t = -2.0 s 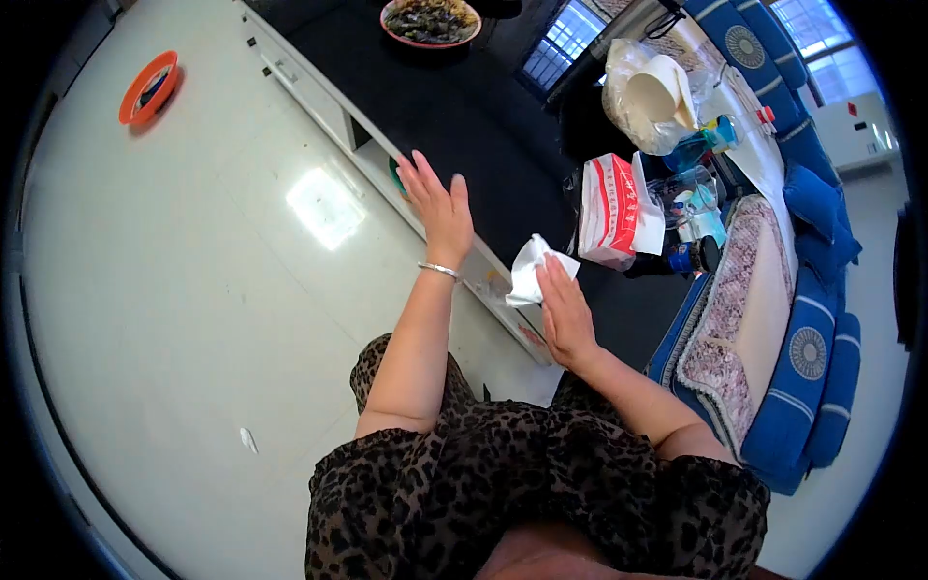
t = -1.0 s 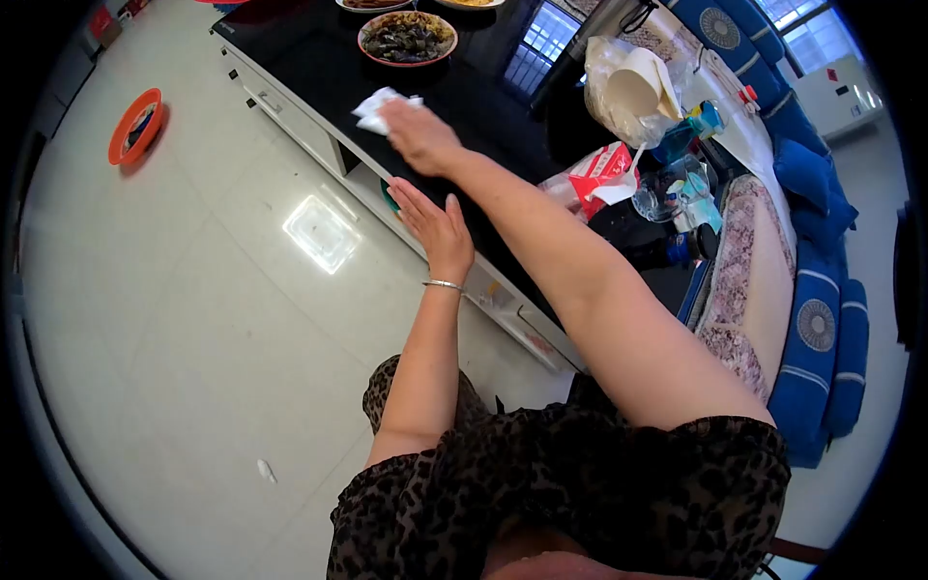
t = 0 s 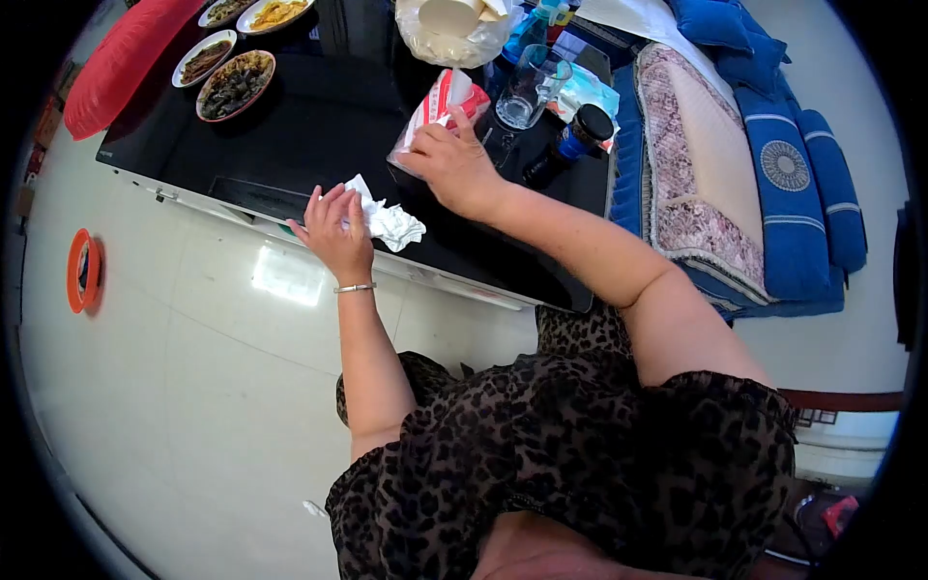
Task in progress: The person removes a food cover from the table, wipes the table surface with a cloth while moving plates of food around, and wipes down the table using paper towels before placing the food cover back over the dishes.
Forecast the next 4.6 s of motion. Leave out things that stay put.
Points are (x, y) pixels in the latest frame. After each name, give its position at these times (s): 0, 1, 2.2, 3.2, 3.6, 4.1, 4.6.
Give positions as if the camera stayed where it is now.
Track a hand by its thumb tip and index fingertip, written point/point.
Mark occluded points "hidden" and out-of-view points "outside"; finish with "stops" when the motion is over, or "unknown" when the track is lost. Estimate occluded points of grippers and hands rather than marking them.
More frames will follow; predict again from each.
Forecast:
white paper wipe: (383, 217) (316, 140) (392, 49) (307, 53) (294, 105) (313, 70) (342, 25)
left hand: (355, 196)/(353, 194) (289, 168)/(270, 159) (287, 156)/(267, 144) (288, 156)/(271, 151) (302, 156)/(271, 149) (227, 129)/(230, 136) (207, 116)/(214, 119)
right hand: (425, 169)/(402, 158) (315, 153)/(311, 127) (380, 48)/(388, 33) (306, 47)/(301, 27) (288, 96)/(287, 81) (294, 75)/(307, 50) (307, 30)/(326, 13)

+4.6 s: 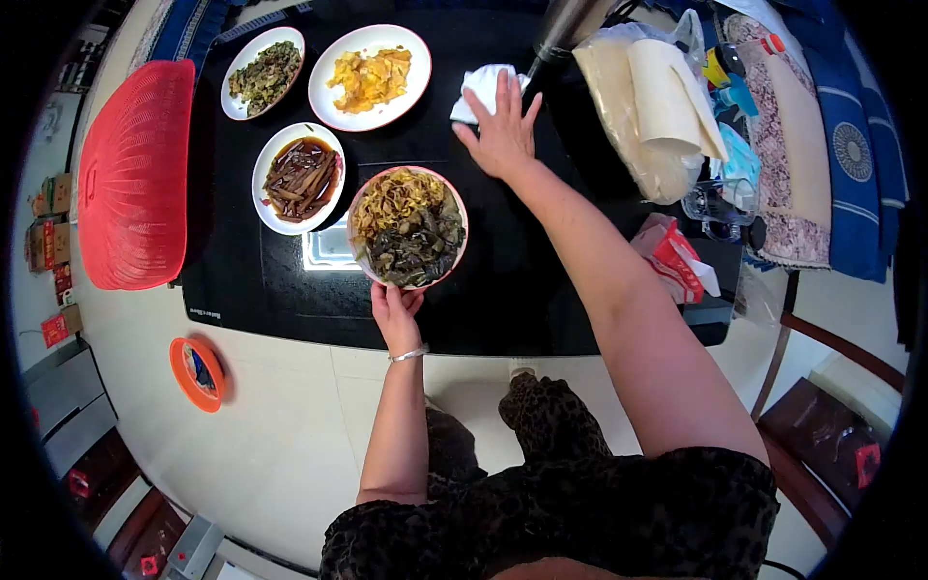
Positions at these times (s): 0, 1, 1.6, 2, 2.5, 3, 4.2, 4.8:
white paper wipe: (486, 91) (373, 189) (476, 193) (520, 276) (390, 259) (556, 261) (349, 294) (303, 165)
red-rimmed bowl of dark vegetables: (409, 228) (327, 298) (315, 298) (315, 299) (320, 296) (381, 264) (469, 186) (469, 186)
white plate of brown strips in sauce: (299, 177) (299, 177) (299, 177) (299, 177) (299, 177) (299, 177) (295, 184) (241, 331)
left hand: (389, 278)/(391, 270) (315, 337)/(316, 330) (304, 340)/(307, 330) (304, 340)/(309, 331) (308, 337)/(312, 329) (359, 307)/(359, 302) (281, 219)/(288, 213) (245, 367)/(245, 354)
right hand: (461, 124)/(470, 88) (382, 232)/(373, 197) (463, 229)/(473, 202) (506, 308)/(517, 271) (392, 307)/(388, 272) (537, 299)/(547, 263) (365, 338)/(348, 301) (290, 198)/(300, 157)

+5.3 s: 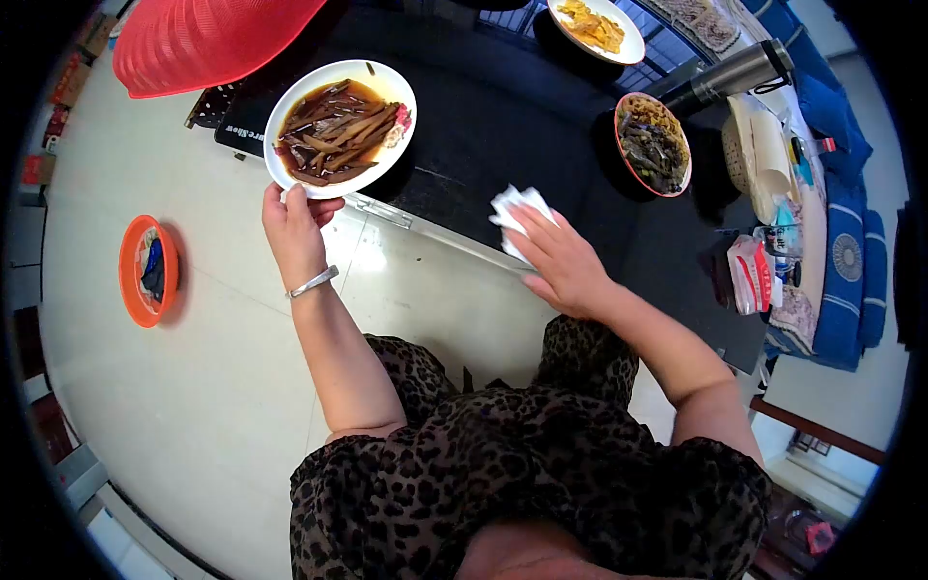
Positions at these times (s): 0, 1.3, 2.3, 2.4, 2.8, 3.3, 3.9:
white paper wipe: (521, 217) (366, 87) (501, 59) (503, 109) (564, 110) (667, 244) (695, 175)
white plate of brown strips in sauce: (339, 128) (301, 146) (371, 134) (396, 128) (465, 125) (498, 119) (498, 89)
left hand: (295, 182)/(302, 175) (262, 212)/(265, 198) (320, 192)/(322, 178) (342, 179)/(346, 167) (412, 162)/(413, 152) (453, 147)/(452, 142) (454, 116)/(463, 116)
right hand: (523, 279)/(510, 231) (361, 149)/(342, 116) (483, 94)/(492, 63) (491, 163)/(491, 117) (550, 143)/(558, 106) (649, 278)/(659, 244) (680, 187)/(685, 163)

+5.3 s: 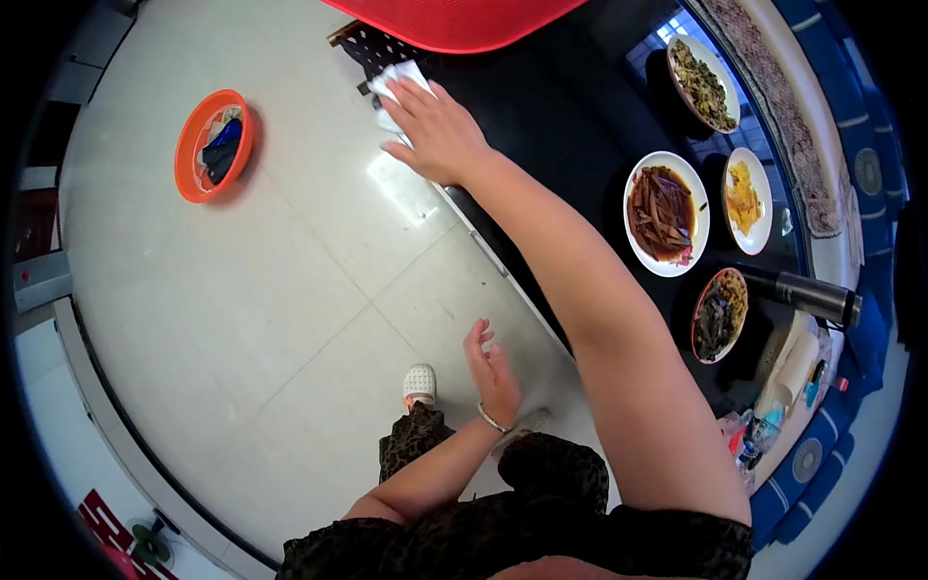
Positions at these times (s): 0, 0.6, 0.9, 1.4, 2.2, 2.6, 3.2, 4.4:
white paper wipe: (400, 93) (587, 312) (650, 429) (701, 544) outside (766, 574) (794, 515) (888, 319)
left hand: (494, 347)/(481, 321) (512, 398)/(502, 380) (492, 449)/(486, 432) (518, 553)/(495, 529) outside outside/(762, 575) (805, 534)/(810, 528) unknown
right hand: (387, 145)/(387, 96) (567, 355)/(576, 319) (640, 453)/(641, 434) (711, 545)/(705, 531) outside outside (793, 517)/(794, 509) (890, 319)/(887, 313)

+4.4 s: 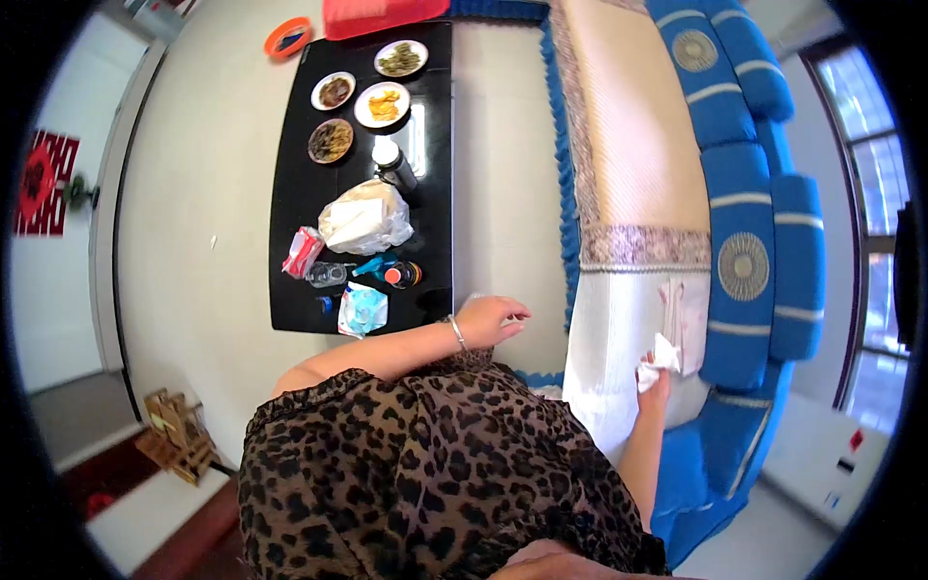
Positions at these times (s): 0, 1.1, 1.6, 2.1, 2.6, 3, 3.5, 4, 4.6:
white paper wipe: (657, 361) (670, 62) (628, 34) (599, 15) outside outside (574, 17) (531, 17) (436, 95)
stainless steel thermos: (392, 161) (392, 161) (390, 166) (399, 166) (359, 153) (279, 192) (269, 233) (273, 231) hidden
left hand: (521, 328)/(528, 316) (410, 168)/(377, 170) (398, 164)/(365, 161) (387, 175)/(385, 178) (364, 151)/(362, 165) (280, 184)/(284, 199) (267, 224)/(271, 238) (275, 215)/(282, 237) (395, 219)/(396, 224)
right hand: (663, 361)/(657, 351) (669, 55)/(661, 56) (622, 31)/(615, 36) (599, 13)/(593, 17) outside outside (566, 11)/(563, 20) (523, 8)/(520, 17) (437, 90)/(435, 101)

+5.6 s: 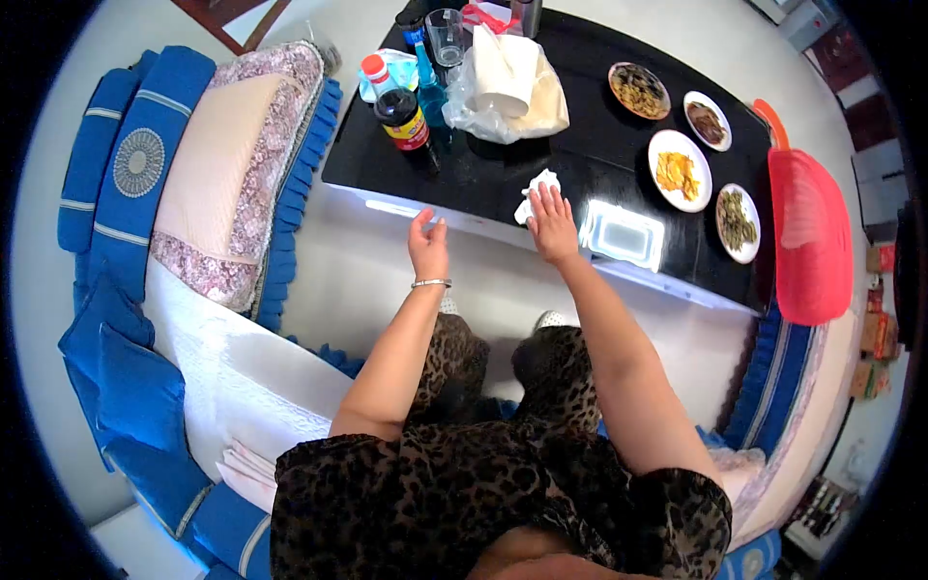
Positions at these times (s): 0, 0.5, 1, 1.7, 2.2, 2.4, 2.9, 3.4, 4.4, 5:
white paper wipe: (536, 196) (519, 218) (434, 154) (365, 136) (376, 153) (389, 162) (352, 161) (352, 161) (374, 121) (376, 108)
soy sauce bottle with red cap: (399, 112) (399, 112) (396, 109) (302, 175) (314, 169) (311, 172) (309, 168) (303, 170) (331, 158) (335, 157)
blue spray bottle: (429, 90) (429, 90) (429, 90) (429, 90) (429, 90) (429, 90) (424, 87) (344, 135) (350, 126) (350, 126)
left hand: (440, 219)/(426, 209) (413, 196)/(382, 184) (426, 132)/(391, 117) (348, 171)/(313, 174) (360, 172)/(325, 173) (355, 175)/(320, 175) (354, 170)/(321, 172) (352, 174)/(319, 175) (381, 169)/(350, 161) (385, 167)/(352, 162)
right hand: (530, 219)/(533, 190) (526, 223)/(533, 194) (460, 177)/(462, 152) (403, 168)/(398, 143) (439, 192)/(433, 165) (457, 191)/(458, 164) (411, 117)/(447, 88) (350, 166)/(368, 123) (403, 120)/(405, 98) (418, 137)/(421, 113)

